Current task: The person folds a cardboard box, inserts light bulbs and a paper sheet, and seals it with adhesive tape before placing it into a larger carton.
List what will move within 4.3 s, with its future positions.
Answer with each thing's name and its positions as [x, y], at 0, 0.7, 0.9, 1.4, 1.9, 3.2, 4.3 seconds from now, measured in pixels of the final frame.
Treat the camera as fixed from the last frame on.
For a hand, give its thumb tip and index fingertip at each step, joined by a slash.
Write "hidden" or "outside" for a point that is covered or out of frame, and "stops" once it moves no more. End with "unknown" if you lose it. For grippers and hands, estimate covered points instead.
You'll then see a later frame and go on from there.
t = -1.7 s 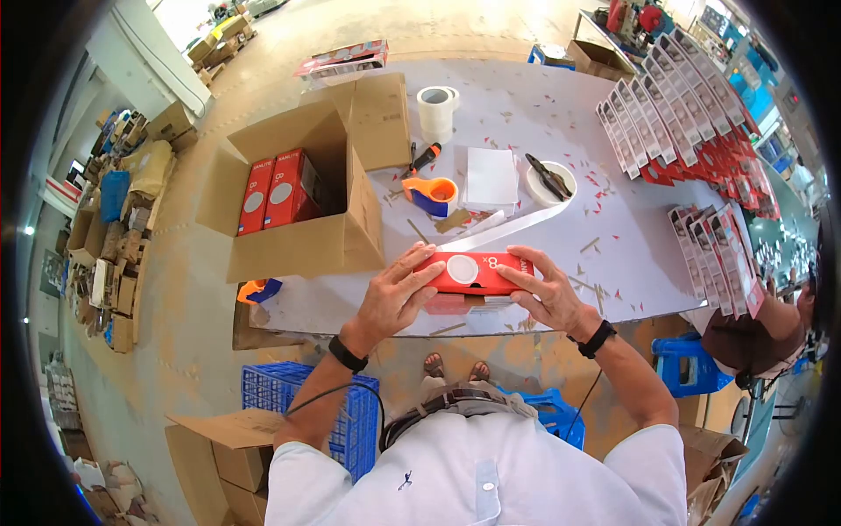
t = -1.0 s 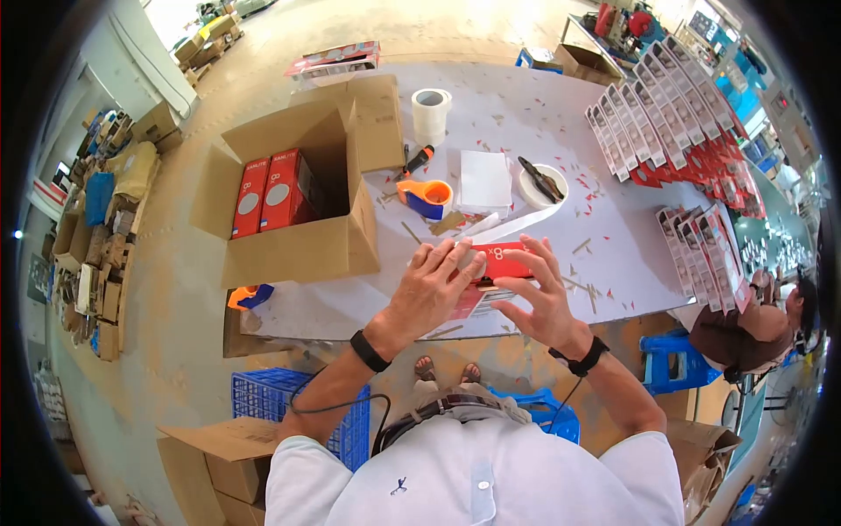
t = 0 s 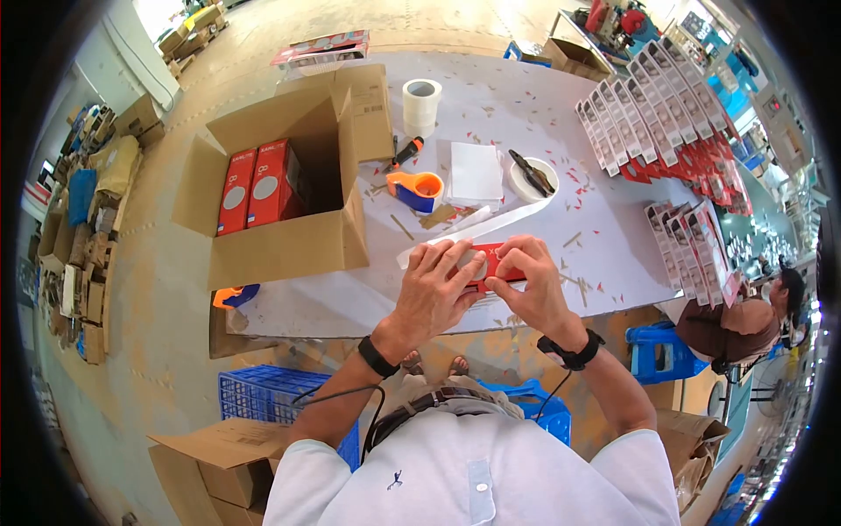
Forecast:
red light bulb box: [482, 267] [484, 268] [482, 267] [481, 272] [401, 276] [369, 292] [369, 292]
white sticker backing strip: [497, 222] [497, 222] [497, 222] [497, 222] [497, 222] [533, 224] [521, 281]
left hand: [478, 298]/[482, 255] [487, 296]/[484, 258] [484, 300]/[484, 262] [487, 300]/[484, 270] [407, 303]/[410, 266] [502, 266]/[500, 237] [511, 308]/[511, 308]
right hand: [491, 284]/[502, 276] [497, 295]/[493, 288] [498, 297]/[493, 290] [496, 301]/[493, 252] [538, 304]/[544, 289] [532, 247]/[513, 233] [520, 285]/[519, 293]

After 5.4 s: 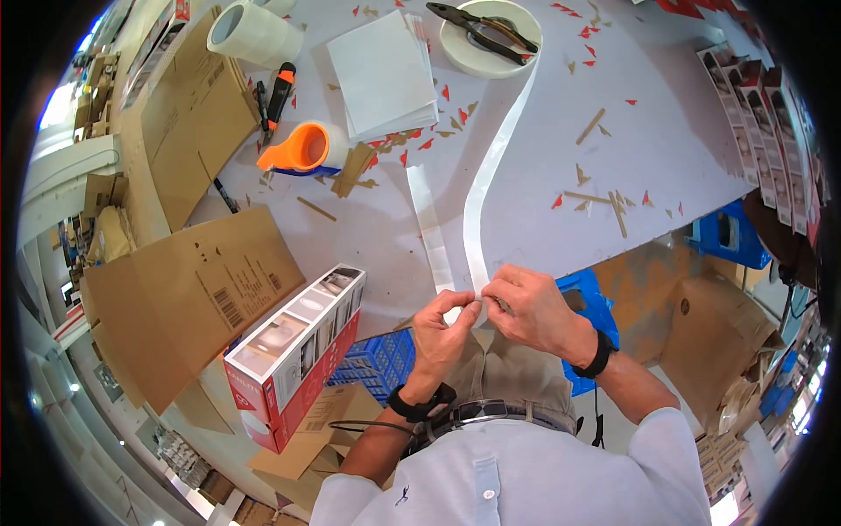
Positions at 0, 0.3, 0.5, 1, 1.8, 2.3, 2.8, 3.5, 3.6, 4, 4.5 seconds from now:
white sticker backing strip: [478, 279] [477, 281] [476, 283] [480, 287] [478, 275] [485, 266] [482, 258] [491, 247] [495, 245] [400, 181] [400, 181]
left hand: [477, 306]/[475, 297] [479, 308]/[477, 300] [477, 309]/[477, 302] [472, 315]/[475, 307] [468, 322]/[461, 296] [478, 303]/[453, 269] [473, 300]/[456, 267] [475, 297]/[481, 291] [466, 293]/[474, 290] [431, 276]/[440, 278] [434, 336]/[458, 344]
right hand: [492, 302]/[491, 298] [492, 304]/[494, 301] [493, 305]/[494, 301] [505, 284]/[503, 289] [494, 259]/[494, 263] [502, 287]/[498, 289] [492, 262]/[487, 264] [493, 263]/[490, 264] [493, 261]/[490, 262] [518, 272]/[517, 274] [519, 324]/[512, 323]

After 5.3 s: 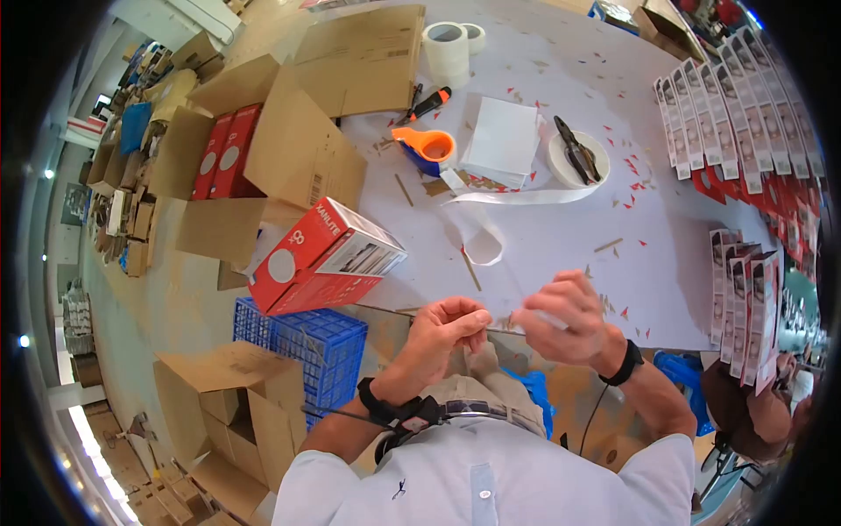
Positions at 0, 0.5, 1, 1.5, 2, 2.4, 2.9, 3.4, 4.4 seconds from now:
red light bulb box: [322, 258] [322, 258] [342, 243] [379, 238] [372, 240] [369, 245] [379, 237] [422, 334] [227, 115]
small clear adhesive seal: hidden [443, 342] [329, 293] [359, 285] [354, 280] hidden hidden hidden hidden
left hand: [484, 313]/[487, 318] [364, 333]/[363, 329] [305, 298]/[284, 261] [338, 291]/[333, 257] [333, 300]/[337, 278] [340, 305]/[336, 285] [348, 286]/[346, 261] [299, 369]/[284, 333] [212, 237]/[205, 188]
right hand: [527, 313]/[523, 311] [428, 320]/[431, 323] [338, 295]/[336, 298] [368, 291]/[364, 293] [364, 286]/[360, 288] [372, 286]/[367, 289] [399, 318]/[421, 285] [471, 351]/[527, 310] [168, 68]/outside

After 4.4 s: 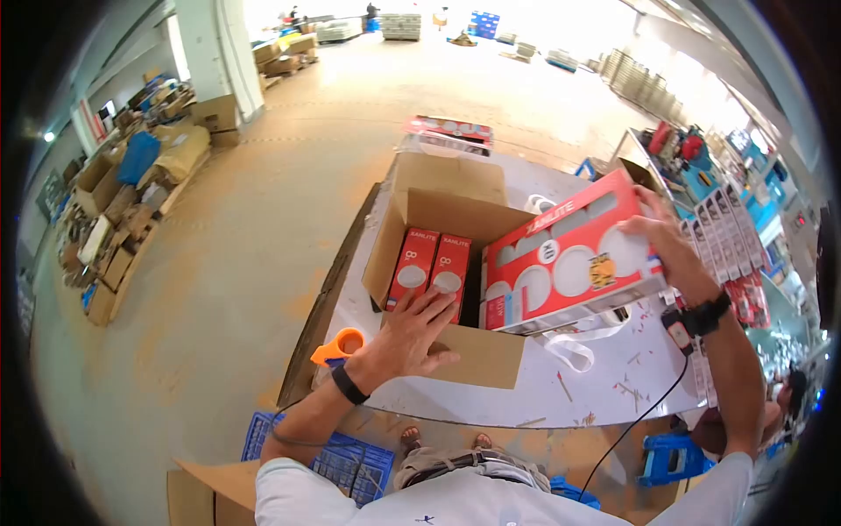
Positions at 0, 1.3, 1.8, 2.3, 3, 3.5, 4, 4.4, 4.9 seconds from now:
red light bulb box: [568, 260] [493, 275] stops
red light bulb box: [737, 364] [737, 364] [737, 364] [740, 366] [730, 371] [605, 377] [544, 386] [547, 381] [547, 380]
left hand: [454, 356]/[454, 303] [471, 371]/[485, 327] [634, 411]/[635, 408] [679, 399]/[677, 398] [712, 403]/[723, 388] [602, 393]/[598, 366] [543, 407]/[527, 381] [550, 402]/[530, 376] [549, 396]/[536, 374]
right hand: [625, 225]/[628, 188] [569, 389]/[570, 378] [728, 410]/[723, 417] [744, 401]/[741, 404] [750, 424]/[743, 422] [654, 363]/[651, 365] [594, 314]/[592, 319] [595, 317]/[593, 320] [595, 324]/[594, 330]

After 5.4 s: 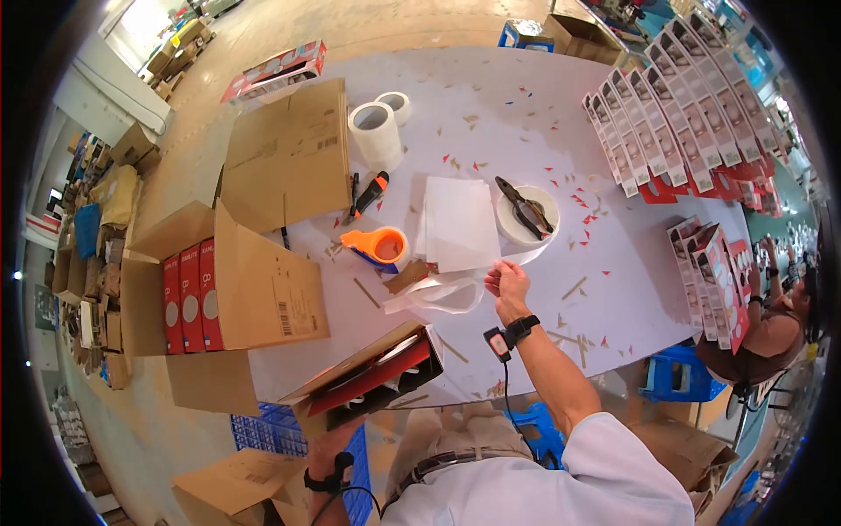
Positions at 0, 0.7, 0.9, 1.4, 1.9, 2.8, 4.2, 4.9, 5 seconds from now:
red light bulb box: [368, 377] [365, 373] [363, 375] [367, 363] [378, 368] [367, 395] [365, 407] [390, 371] [384, 370]
white paper instruction sheet: [464, 226] [490, 290] [489, 290] [558, 353] [583, 380] [563, 423] [559, 367] [396, 405] [387, 419]
left hand: [369, 410]/[348, 386] [359, 409]/[344, 384] [359, 409]/[344, 384] [358, 404]/[340, 381] [339, 419]/[302, 360] [433, 419]/[429, 403] [419, 431]/[408, 435] [329, 380]/[313, 333] [327, 381]/[313, 334]
right hand: [495, 260]/[497, 262] [519, 276]/[531, 255] [502, 251]/[504, 246] [595, 340]/[594, 323] [615, 374]/[616, 370] [666, 392]/[662, 384] [674, 346]/[667, 332] [525, 378]/[518, 366] [502, 386]/[490, 379]

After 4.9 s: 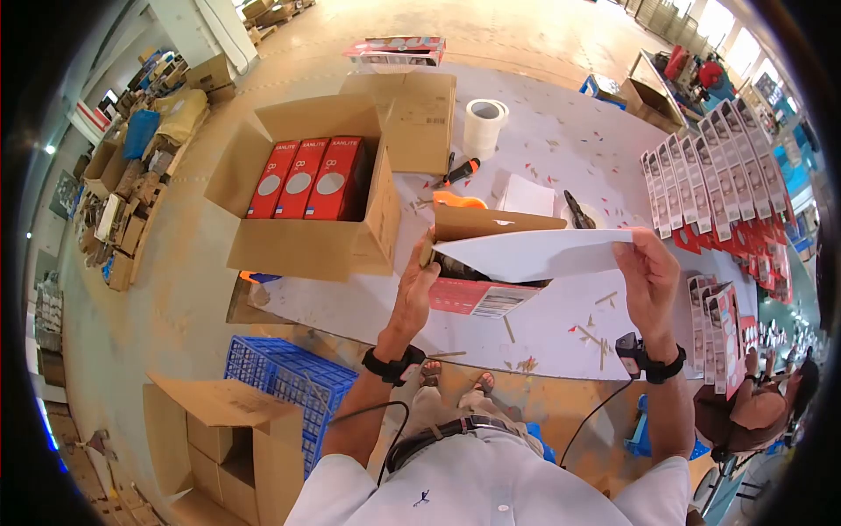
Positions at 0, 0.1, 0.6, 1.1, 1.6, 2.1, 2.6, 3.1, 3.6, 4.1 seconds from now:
red light bulb box: [489, 274] [485, 271] [484, 268] [487, 262] [489, 265] [497, 256] [495, 256] [496, 264] [494, 269] [490, 273]
white paper instruction sheet: [532, 254] [526, 261] [483, 263] hidden hidden hidden hidden hidden hidden hidden
left hand: [433, 268]/[432, 227] [431, 268]/[432, 228] [432, 264]/[434, 227] [429, 260]/[429, 225] [437, 252]/[427, 228] [443, 231]/[437, 226] [447, 234]/[439, 223] [444, 276]/[464, 258] [446, 287]/[438, 230] [441, 264]/[425, 231]
right hand: [619, 246]/[615, 238] [608, 244]/[602, 237] [532, 260]/[519, 248] [518, 299]/[515, 261] [556, 266]/[577, 237] [552, 243]/[560, 237] [526, 264]/[540, 238] [541, 284]/[528, 263] [535, 292]/[540, 258] [526, 319]/[526, 298]

